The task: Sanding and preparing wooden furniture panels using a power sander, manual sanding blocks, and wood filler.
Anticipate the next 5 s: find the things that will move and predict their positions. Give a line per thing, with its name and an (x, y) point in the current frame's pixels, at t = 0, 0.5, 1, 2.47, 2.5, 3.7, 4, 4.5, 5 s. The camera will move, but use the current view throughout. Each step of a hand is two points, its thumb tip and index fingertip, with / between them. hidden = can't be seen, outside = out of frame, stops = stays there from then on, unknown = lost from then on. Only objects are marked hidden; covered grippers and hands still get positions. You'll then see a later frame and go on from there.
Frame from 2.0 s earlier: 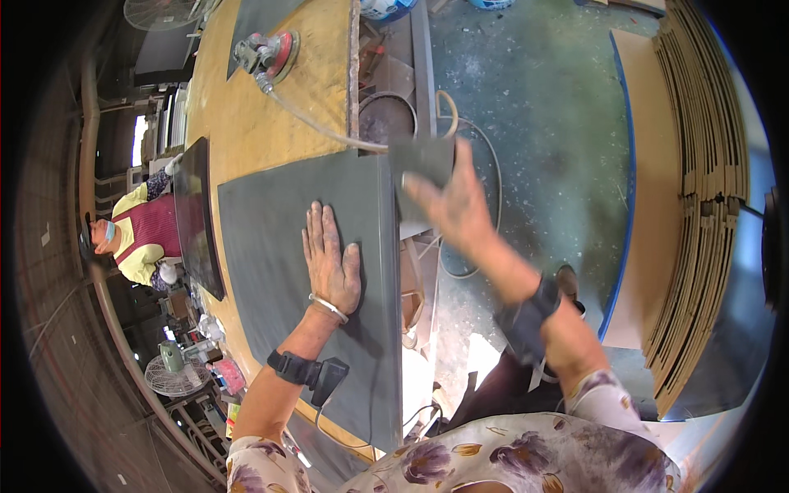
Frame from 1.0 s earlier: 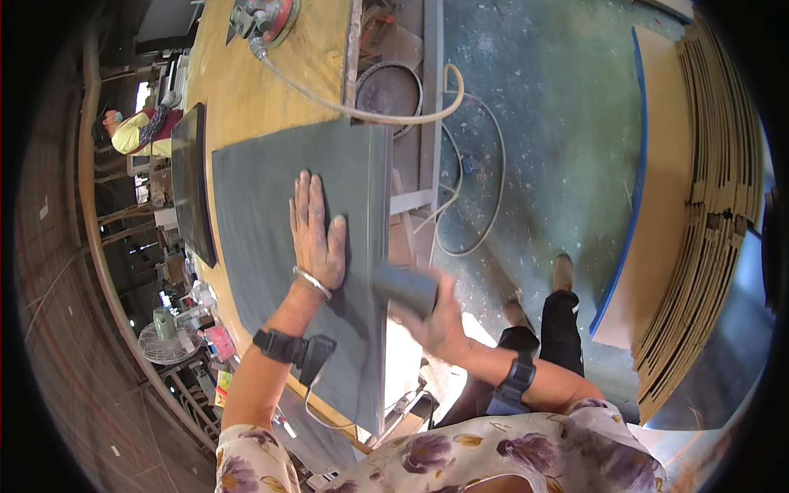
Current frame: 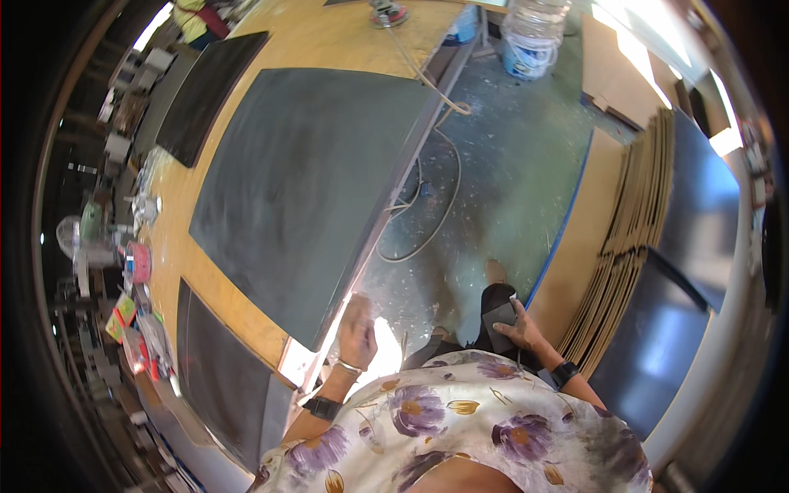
large dark gray wooden panel: (302, 191) (311, 186) (314, 181) (224, 199) (225, 200) (157, 125) (174, 105) (229, 91) (215, 60)
gray sanding block: (499, 324) (520, 246) (517, 289) (146, 164) (167, 87) (431, 61) (392, 111) (462, 38) outside
left hand: (368, 322)/(364, 298) (367, 267)/(357, 262) (324, 266)/(323, 252) (197, 248)/(193, 228) (196, 230)/(193, 213) (65, 171)/(105, 167) (75, 203)/(108, 195) (137, 231)/(151, 217) (126, 165)/(154, 165)
right hand: (495, 328)/(514, 297) (517, 245)/(509, 223) (525, 297)/(506, 274) (226, 184)/(138, 191) (250, 100)/(161, 98) (433, 77)/(423, 46) (399, 129)/(376, 102) (465, 54)/(455, 37) outside

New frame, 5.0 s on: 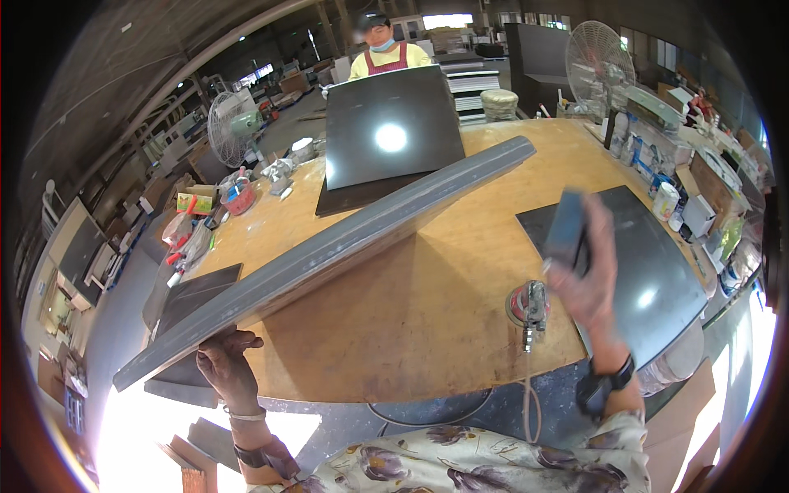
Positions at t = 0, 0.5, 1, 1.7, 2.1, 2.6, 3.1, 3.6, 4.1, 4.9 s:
large dark gray wooden panel: (345, 253) (361, 248) (344, 274) (344, 347) (350, 356) (345, 370) (299, 365) (191, 301) (398, 311) (376, 324)
gray sanding block: (566, 230) (227, 307) (549, 239) (549, 255) (570, 283) stops
red pneumatic orbital sander: (529, 306) (529, 306) (529, 306) (529, 306) (529, 306) (529, 306) (529, 306) (529, 306) (529, 306) (548, 310)
left hand: (197, 348)/(227, 323) (223, 347)/(239, 316) (202, 349)/(229, 316) (293, 412)/(309, 397) (359, 437)/(355, 434) (264, 450)/(279, 427) (178, 406)/(187, 383) (103, 388)/(80, 357) (404, 442)/(435, 399) (414, 414)/(438, 390)
right hand: (541, 265)/(579, 195) (245, 374)/(199, 321) (539, 244)/(557, 211) (544, 248)/(548, 228) (493, 335)/(488, 322) (490, 352)/(492, 333) (444, 362)/(448, 340) (338, 304)/(339, 287) (463, 299)/(489, 248) (490, 371)/(495, 359)

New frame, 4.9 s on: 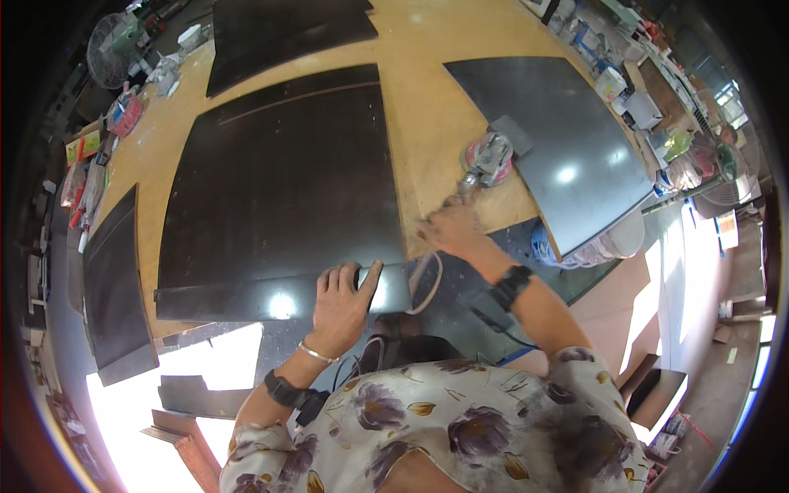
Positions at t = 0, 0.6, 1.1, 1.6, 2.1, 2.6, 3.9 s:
large dark gray wooden panel: (286, 197) (294, 195) (308, 212) (312, 187) stops
putty knife: hidden hidden hidden hidden (640, 145) (640, 145) (620, 97)
left hand: (356, 298)/(377, 262) (315, 306)/(302, 257) (356, 302)/(336, 261) (376, 291)/(347, 246) (415, 282)/(395, 253) unknown
right hand: (428, 232)/(431, 218) (474, 230)/(472, 209) (432, 272)/(422, 236) (447, 283)/(436, 255) (584, 150)/(577, 144) (635, 159)/(642, 149) (626, 108)/(625, 97)

